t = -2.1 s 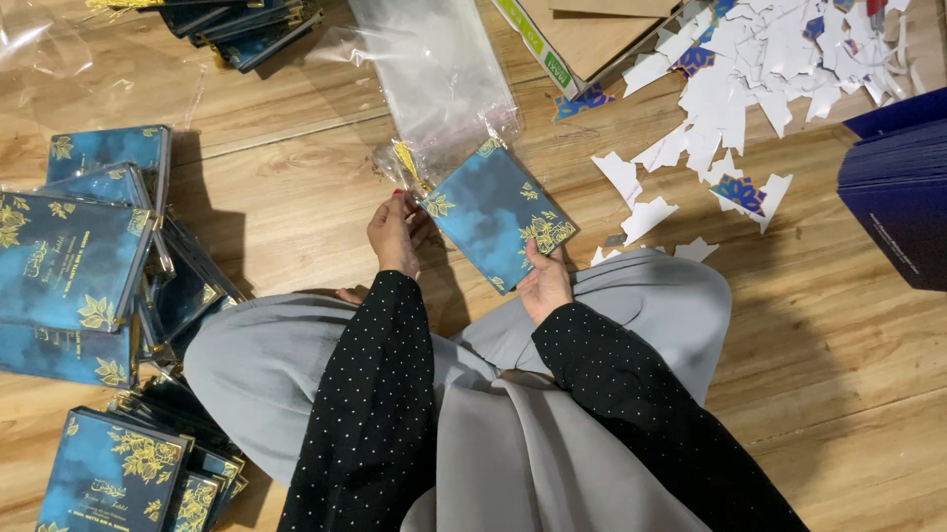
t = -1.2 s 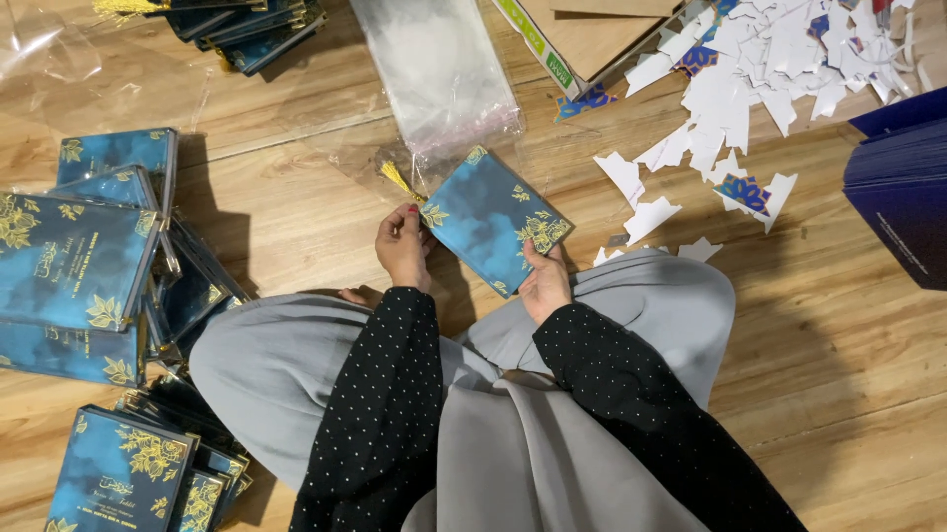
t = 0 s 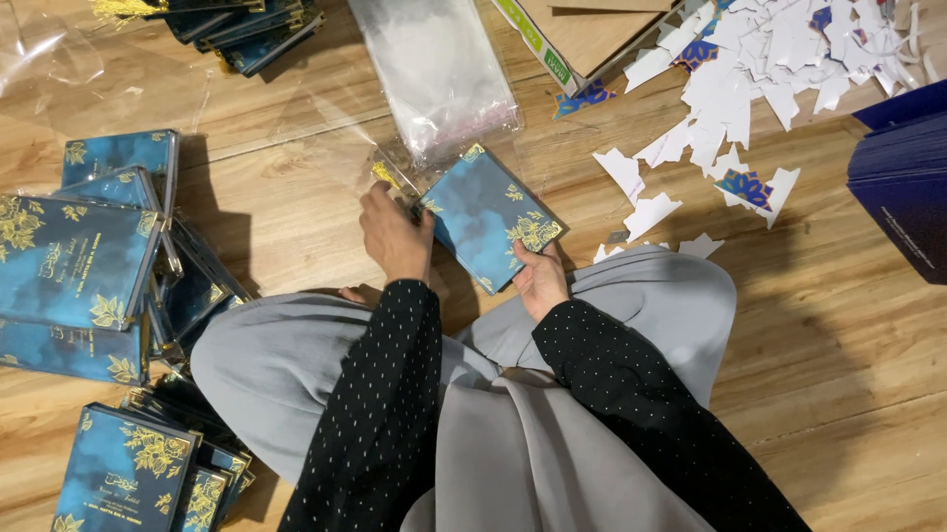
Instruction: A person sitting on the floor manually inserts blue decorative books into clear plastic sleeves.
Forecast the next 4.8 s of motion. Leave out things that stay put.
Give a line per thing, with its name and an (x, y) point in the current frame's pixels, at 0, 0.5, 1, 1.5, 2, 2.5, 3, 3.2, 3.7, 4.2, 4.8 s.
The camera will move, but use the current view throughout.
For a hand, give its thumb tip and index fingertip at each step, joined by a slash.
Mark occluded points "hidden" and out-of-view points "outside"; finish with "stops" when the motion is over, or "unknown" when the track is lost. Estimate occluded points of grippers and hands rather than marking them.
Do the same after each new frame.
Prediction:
blue book with gold floral cover and tassel: (491, 219) (496, 217) (492, 220) (489, 220) (484, 224) (482, 226) (482, 225) (477, 229) (472, 230) (469, 233) (473, 226)
clear plastic sleeve: (363, 155) (359, 154) (351, 147) (346, 147) (342, 151) (340, 157) (344, 154) (337, 160) (328, 164) (331, 163) (350, 156)
left hand: (422, 217)/(386, 187) (407, 201)/(399, 191) (414, 191)/(399, 189) (427, 177)/(419, 175) (434, 163)/(427, 157) (450, 152)/(445, 152) (456, 155)/(454, 150) (446, 150)/(443, 150) (428, 177)/(420, 152) (421, 175)/(419, 172) (412, 194)/(371, 178)
right hand: (518, 242)/(531, 229) (522, 245)/(536, 231) (522, 247)/(537, 232) (518, 245)/(529, 230) (515, 242)/(524, 229) (508, 246)/(516, 233) (507, 242)/(516, 226) (506, 248)/(515, 232) (501, 243)/(510, 222) (499, 244)/(505, 227) (501, 240)/(510, 221)

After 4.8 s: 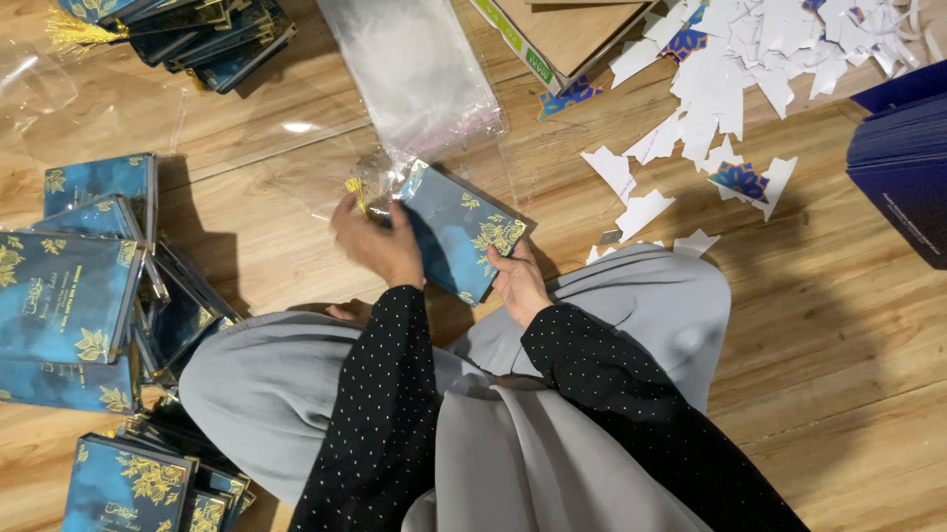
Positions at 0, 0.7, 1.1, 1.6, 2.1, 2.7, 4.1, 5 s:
blue book with gold floral cover and tassel: (459, 232) (447, 225) (438, 221) (479, 264) (479, 271) (480, 276) stops
clear plastic sleeve: (326, 170) (349, 171) (378, 162) (455, 166) (455, 175) (455, 191) (454, 201) (457, 215)
left hand: (393, 204)/(349, 191) (368, 220)/(368, 224) (367, 205)/(372, 206) (428, 229)/(428, 228) (421, 235)/(425, 230) (432, 244)/(430, 240) (423, 257)/(426, 249) (439, 269)/(436, 260)
right hand: (488, 246)/(496, 225) (487, 242)/(495, 222) (486, 251)/(491, 236) (528, 202)/(525, 192) (520, 208)/(514, 197) (525, 233)/(522, 226) (519, 269)/(526, 259) (518, 260)/(520, 252)

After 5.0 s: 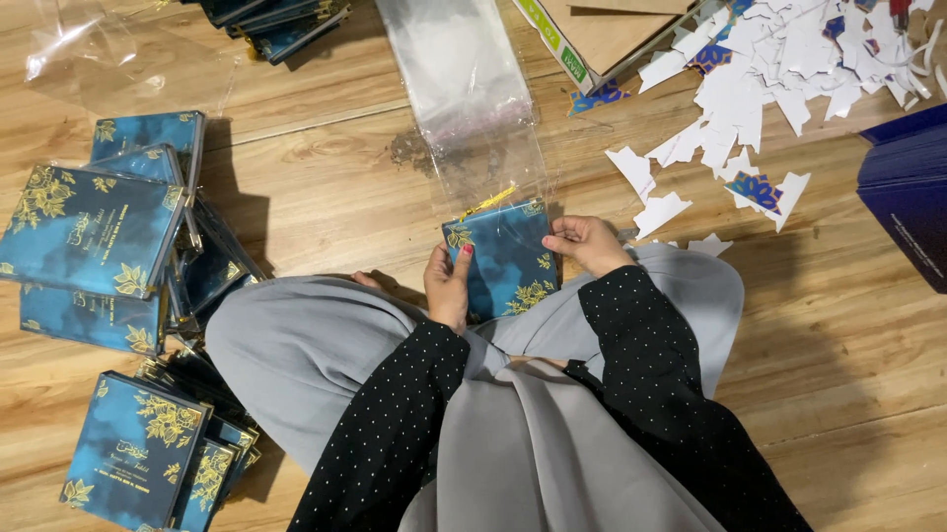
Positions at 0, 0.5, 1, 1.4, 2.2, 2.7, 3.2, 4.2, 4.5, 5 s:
blue book with gold floral cover and tassel: (505, 260) (502, 262) (477, 193) (489, 190) (510, 224) (553, 213) (562, 170) (486, 199) (495, 193) (476, 217)
clear plastic sleeve: (488, 195) (492, 193) (437, 144) (467, 152) (478, 222) (531, 220) (546, 196) (490, 222) (494, 220) (480, 228)
left hand: (466, 245)/(464, 237) (479, 252)/(469, 243) (435, 194)/(433, 194) (412, 195)/(415, 187) (467, 187)/(449, 120) (525, 200)/(531, 180) (497, 167)/(495, 137) (418, 194)/(428, 177) (420, 206)/(434, 182) (407, 209)/(418, 206)
right hand: (544, 242)/(545, 236) (536, 256)/(547, 254) (518, 231)/(519, 232) (529, 230)/(528, 235) (558, 210)/(553, 211) (598, 197)/(600, 199) (647, 172)/(634, 141) (572, 189)/(579, 186) (581, 180)/(576, 177) (564, 190)/(559, 195)

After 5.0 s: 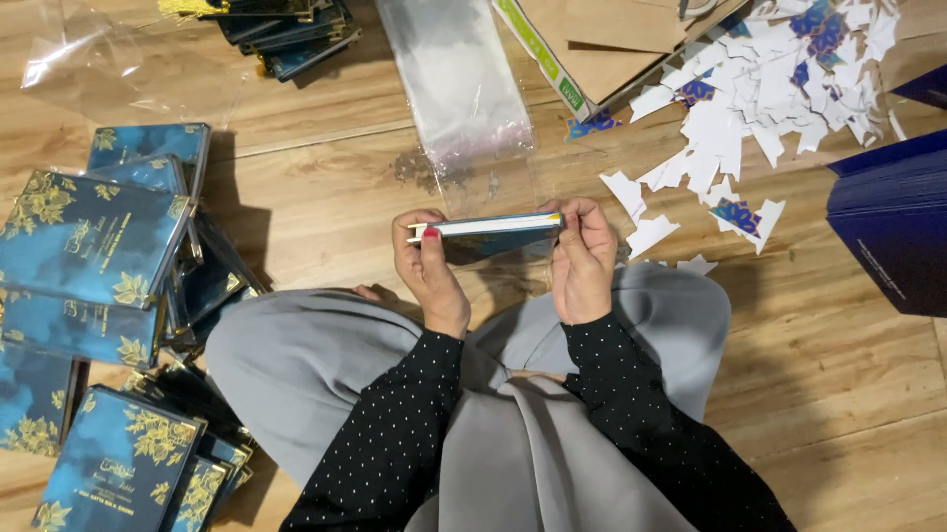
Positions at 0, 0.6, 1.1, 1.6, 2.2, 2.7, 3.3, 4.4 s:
blue book with gold floral cover and tassel: (490, 233) (493, 232) (495, 244) (499, 242) (507, 243) (506, 239) (507, 244) (505, 235)
clear plastic sleeve: (493, 244) (493, 242) (494, 250) (496, 248) (503, 249) (502, 246) (506, 246) (504, 228)
left hand: (426, 225)/(435, 222) (449, 223)/(438, 200) (459, 242)/(460, 224) (450, 220)/(451, 222) (449, 235)/(444, 231) (456, 228)/(445, 205) (481, 258)/(478, 233) (487, 268)/(468, 187)
right hand: (572, 211)/(566, 215) (566, 206)/(560, 210) (526, 243)/(530, 229) (526, 243)/(534, 229) (534, 246)/(540, 232) (538, 243)/(544, 229) (557, 225)/(551, 227) (529, 245)/(543, 220)

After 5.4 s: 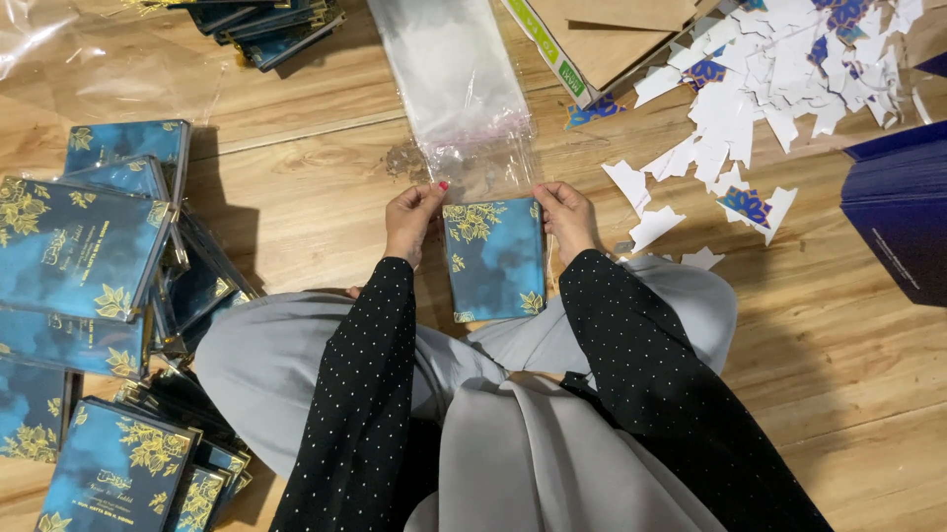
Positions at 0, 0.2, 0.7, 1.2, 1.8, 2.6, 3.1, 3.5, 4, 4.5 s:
blue book with gold floral cover and tassel: (494, 260) (494, 260) (496, 241) (496, 241) (496, 241) (496, 241) (496, 241) (504, 231) (507, 275) (511, 267)
clear plastic sleeve: (491, 236) (493, 236) (490, 226) (490, 222) (491, 219) (495, 222) (496, 221) (501, 213) (505, 246) (507, 245)
left hand: (443, 183)/(440, 187) (439, 168)/(438, 166) (440, 152)/(441, 149) (447, 155)/(446, 145) (442, 153)/(444, 143) (443, 183)/(438, 180) (449, 183)/(446, 179) (447, 164)/(452, 169) (459, 229)/(456, 221) (474, 209)/(467, 196)
right hand: (535, 187)/(535, 192) (542, 185)/(539, 192) (493, 151)/(491, 146) (439, 142)/(443, 139) (495, 104)/(485, 101) (564, 165)/(560, 167) (533, 163)/(538, 160) (559, 152)/(554, 155) (551, 214)/(551, 207) (548, 197)/(550, 194)

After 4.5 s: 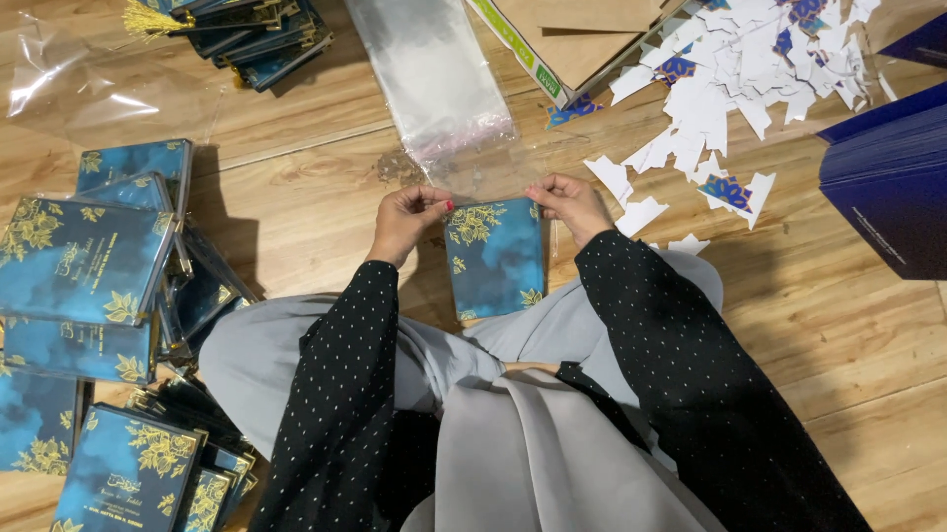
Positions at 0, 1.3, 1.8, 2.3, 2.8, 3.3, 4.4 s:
blue book with gold floral cover and tassel: (496, 259) (493, 254) (494, 256) (479, 252) (386, 267) (433, 226) (81, 234)
clear plastic sleeve: (493, 239) (493, 254) (494, 256) (479, 252) (387, 267) (434, 226) (81, 234)
left hand: (457, 205)/(451, 194) (454, 249)/(450, 253) (450, 281)/(453, 281) (475, 257)/(448, 245) (386, 256)/(382, 253) (409, 235)/(412, 223) (62, 205)/outside
right hand: (529, 192)/(532, 189) (533, 239)/(538, 243) (555, 267)/(549, 263) (519, 241)/(522, 243) (412, 310)/(394, 283) (499, 254)/(488, 242) (494, 246)/(490, 230)

